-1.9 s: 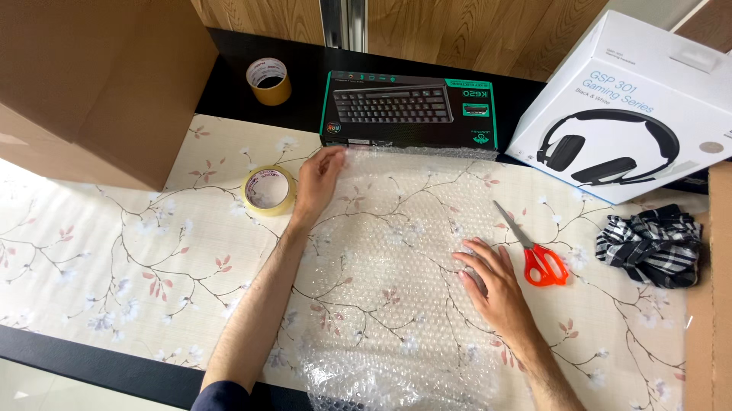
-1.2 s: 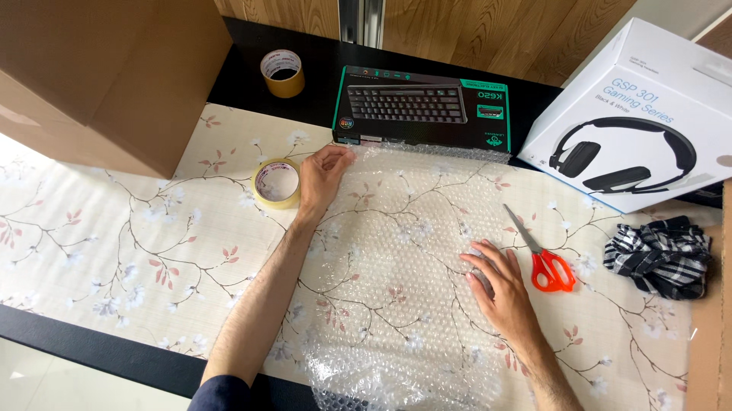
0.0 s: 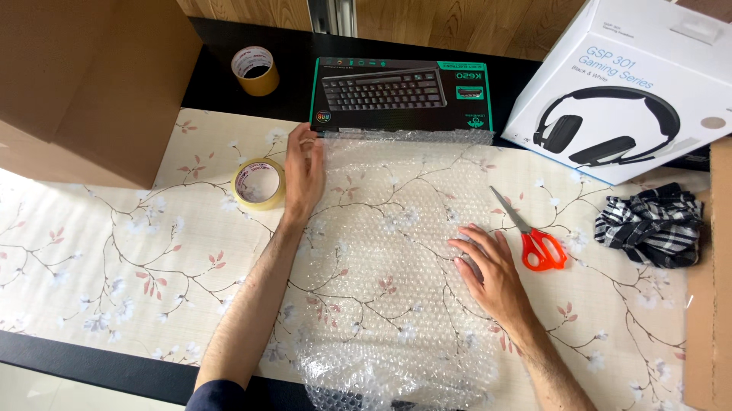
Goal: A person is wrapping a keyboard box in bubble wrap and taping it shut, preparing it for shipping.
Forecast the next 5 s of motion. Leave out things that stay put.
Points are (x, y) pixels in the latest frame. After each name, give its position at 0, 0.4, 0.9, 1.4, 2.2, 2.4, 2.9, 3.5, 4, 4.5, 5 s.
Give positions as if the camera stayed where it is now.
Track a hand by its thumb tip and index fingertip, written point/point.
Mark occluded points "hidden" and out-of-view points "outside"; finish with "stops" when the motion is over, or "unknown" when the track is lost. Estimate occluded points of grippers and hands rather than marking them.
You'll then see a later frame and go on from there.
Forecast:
black and green keyboard box: (401, 98) (401, 98) (408, 91) (418, 101) (404, 55) (386, 52) (399, 206) (420, 232) (421, 223) (426, 195) (421, 177)
clear bubble wrap sheet: (398, 272) (411, 260) (411, 260) (411, 260) (411, 260) (411, 260) (411, 260) (411, 260) (420, 258) (414, 242) (408, 234)
left hand: (319, 142)/(315, 130) (331, 124)/(305, 112) (350, 100)/(320, 102) (346, 100)/(325, 98) (316, 83)/(300, 70) (290, 77)/(272, 65) (373, 93)/(377, 91) (388, 118)/(394, 137) (390, 139)/(382, 138) (382, 148)/(385, 128) (371, 134)/(374, 126)
right hand: (457, 260)/(451, 241) (441, 263)/(435, 232) (440, 263)/(434, 233) (478, 219)/(485, 189) (476, 143)/(503, 113) (486, 140)/(488, 125) (503, 155)/(458, 160) (463, 168)/(476, 141) (458, 157)/(471, 135) (455, 156)/(476, 129) (431, 192)/(474, 152)

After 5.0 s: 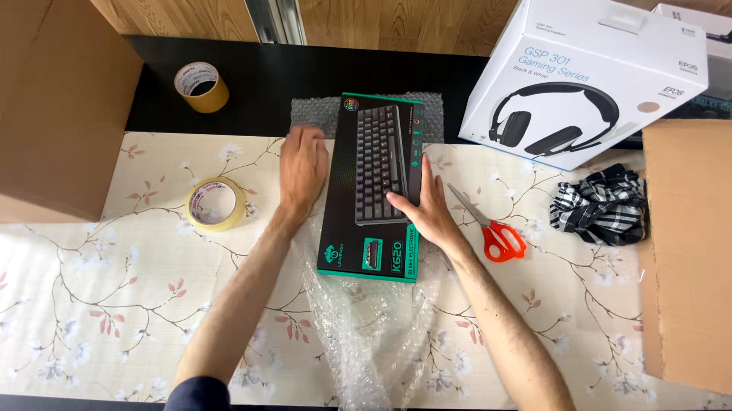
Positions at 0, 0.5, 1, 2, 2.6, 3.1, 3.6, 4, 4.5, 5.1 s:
black and green keyboard box: (374, 185) (375, 176) (377, 182) (377, 182) (378, 183) (380, 190) (382, 185) (383, 186) (368, 212) (373, 213)
clear bubble wrap sheet: (369, 242) (368, 244) (366, 245) (369, 254) (370, 254) (369, 256) (368, 254) (370, 256) (367, 268) (369, 265)
left hand: (323, 145)/(325, 136) (358, 275)/(325, 225) (336, 290)/(321, 238) (340, 295)/(322, 242) (343, 294)/(325, 234) (336, 296)/(329, 249) (353, 296)/(331, 236) (355, 293)/(331, 228) (349, 293)/(331, 224) (333, 285)/(321, 226)
right hand: (385, 199)/(425, 155) (391, 176)/(421, 143) (400, 295)/(429, 236) (413, 315)/(427, 260) (410, 309)/(422, 254) (409, 312)/(430, 253) (402, 297)/(426, 242) (397, 282)/(407, 238) (399, 300)/(402, 266) (406, 315)/(418, 286)

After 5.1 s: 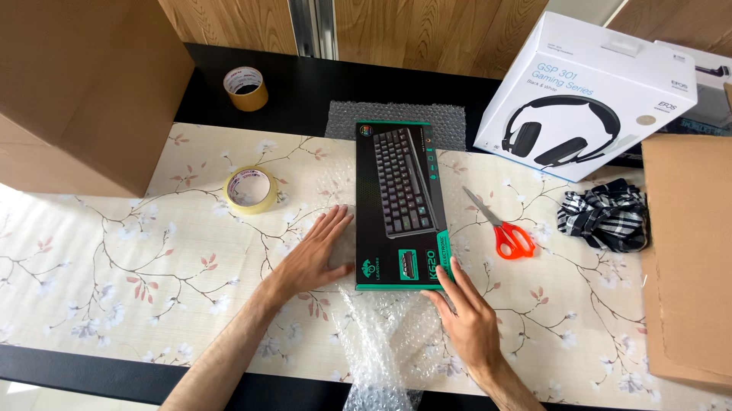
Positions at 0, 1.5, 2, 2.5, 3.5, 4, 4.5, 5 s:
clear bubble wrap sheet: (391, 251) (392, 252) (394, 256) (395, 254) (389, 254) (394, 243) (391, 241) (390, 235)
left hand: (357, 267)/(350, 211) (330, 336)/(320, 237) (380, 331)/(359, 255) (354, 360)/(359, 253) (347, 266)/(344, 217) (358, 163)/(359, 143) (358, 157)/(358, 134) (358, 142)/(356, 122)
right hand: (424, 299)/(438, 269) (432, 328)/(455, 248) (431, 345)/(456, 259) (445, 349)/(458, 261) (448, 307)/(458, 245) (402, 293)/(402, 250) (397, 299)/(399, 258) (397, 275)/(397, 237)

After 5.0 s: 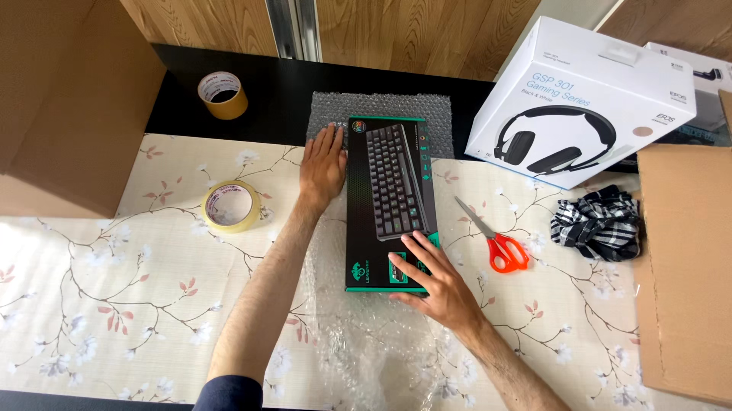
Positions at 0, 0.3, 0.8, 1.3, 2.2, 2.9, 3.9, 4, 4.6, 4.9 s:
left hand: (344, 150)/(342, 128) (345, 139)/(343, 118) (358, 263)/(337, 231) (341, 340)/(335, 267) (344, 360)/(342, 274) (329, 284)/(317, 253) (357, 307)/(349, 256) (360, 306)/(353, 253) (351, 297)/(352, 253) (351, 297)/(350, 255)
right hand: (388, 294)/(388, 255) (386, 280)/(386, 241) (399, 297)/(442, 225) (419, 307)/(459, 246) (430, 361)/(444, 271) (423, 340)/(431, 271) (425, 320)/(440, 265) (420, 317)/(436, 265) (421, 311)/(427, 266) (421, 311)/(437, 264)

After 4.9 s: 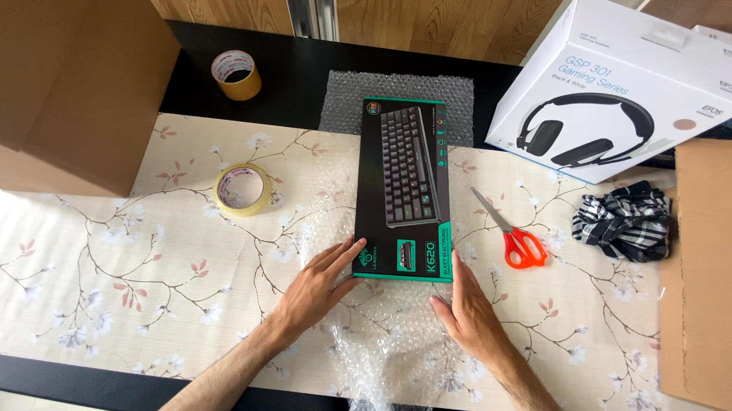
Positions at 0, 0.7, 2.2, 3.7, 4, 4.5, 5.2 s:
clear bubble wrap sheet: (389, 237) (389, 237) (390, 266) (388, 272) (389, 271) (386, 273) (383, 274)
left hand: (361, 282)/(362, 240) (357, 282)/(360, 246) (329, 298)/(323, 294) (307, 340)/(290, 299) (319, 348)/(308, 320) (323, 364)/(306, 318) (396, 393)/(400, 369)
right hand: (432, 300)/(451, 253) (432, 297)/(451, 251) (432, 345)/(451, 301) (460, 351)/(463, 333) (475, 338)/(471, 332) (459, 365)/(461, 354) (524, 296)/(524, 281)

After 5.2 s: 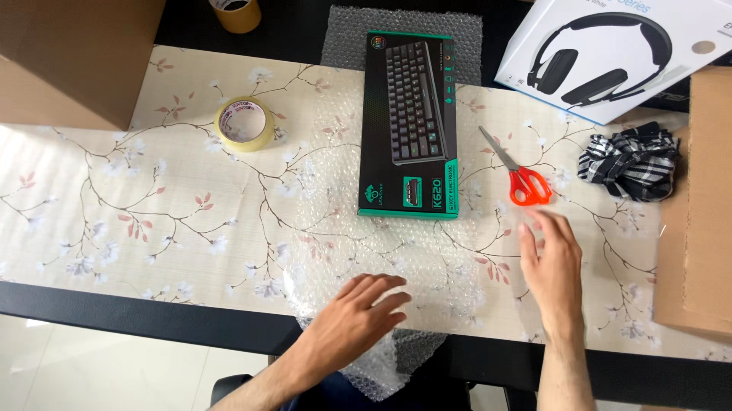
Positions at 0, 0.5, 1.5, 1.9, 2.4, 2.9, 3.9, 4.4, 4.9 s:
red-handled scissors: (517, 171) (515, 180) (525, 223) (525, 273) (536, 300) (524, 300) (516, 284) (516, 282) (512, 278)
left hand: (399, 313)/(403, 291) (422, 328)/(426, 283) (395, 253)/(397, 228) (469, 334)/(449, 298) (459, 302)/(447, 296) (464, 301)/(454, 297) (470, 303)/(465, 289) (468, 300)/(466, 290) (464, 302)/(468, 295)
right hand: (525, 228)/(526, 215) (518, 203)/(526, 195) (529, 253)/(528, 234) (533, 301)/(527, 291) (545, 330)/(545, 321) (537, 325)/(541, 323) (533, 306)/(539, 305) (533, 305)/(541, 301) (531, 299)/(536, 297)

